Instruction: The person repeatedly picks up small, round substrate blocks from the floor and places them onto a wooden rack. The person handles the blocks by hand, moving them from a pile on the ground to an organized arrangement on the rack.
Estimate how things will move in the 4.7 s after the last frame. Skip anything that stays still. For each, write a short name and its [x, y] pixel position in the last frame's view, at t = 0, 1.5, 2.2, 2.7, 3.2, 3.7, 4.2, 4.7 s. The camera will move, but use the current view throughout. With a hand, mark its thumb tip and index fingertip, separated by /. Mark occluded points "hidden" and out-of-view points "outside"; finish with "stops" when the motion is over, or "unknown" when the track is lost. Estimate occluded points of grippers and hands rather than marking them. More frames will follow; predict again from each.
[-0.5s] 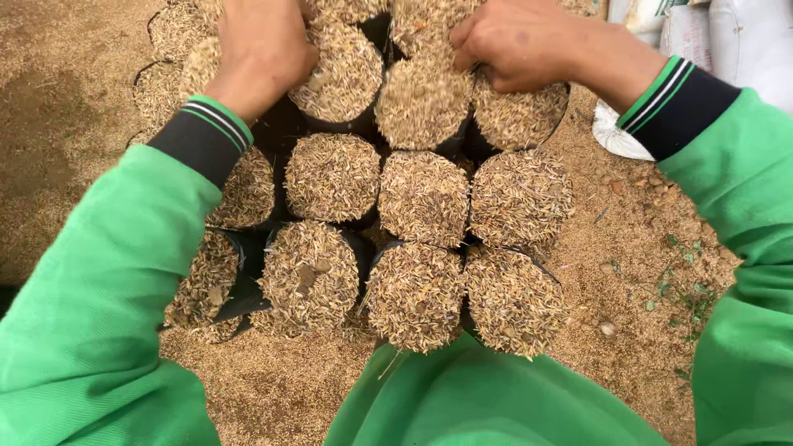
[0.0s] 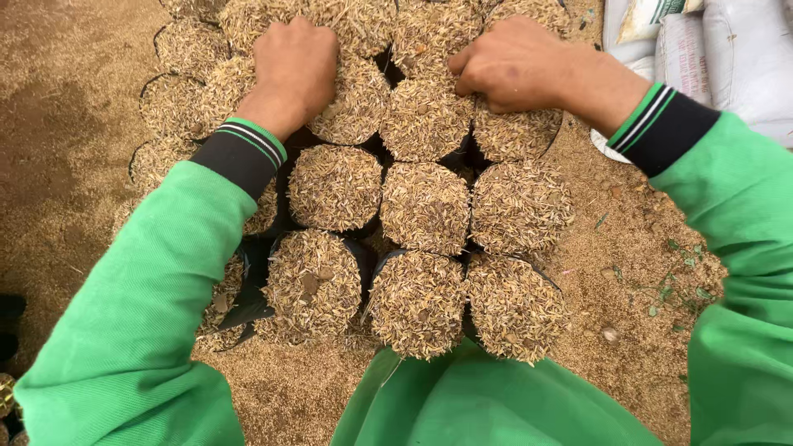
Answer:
pair of black bags filled with rice husk substrate: [307, 99] [394, 128] hidden hidden hidden hidden hidden hidden
pair of black bags filled with rice husk substrate: [468, 119] [512, 136] hidden hidden hidden hidden hidden hidden
left hand: [313, 73]/[315, 59] [413, 59]/[397, 59] outside outside outside outside outside outside
right hand: [497, 67]/[501, 88] [741, 147]/[735, 140] outside outside outside outside outside outside

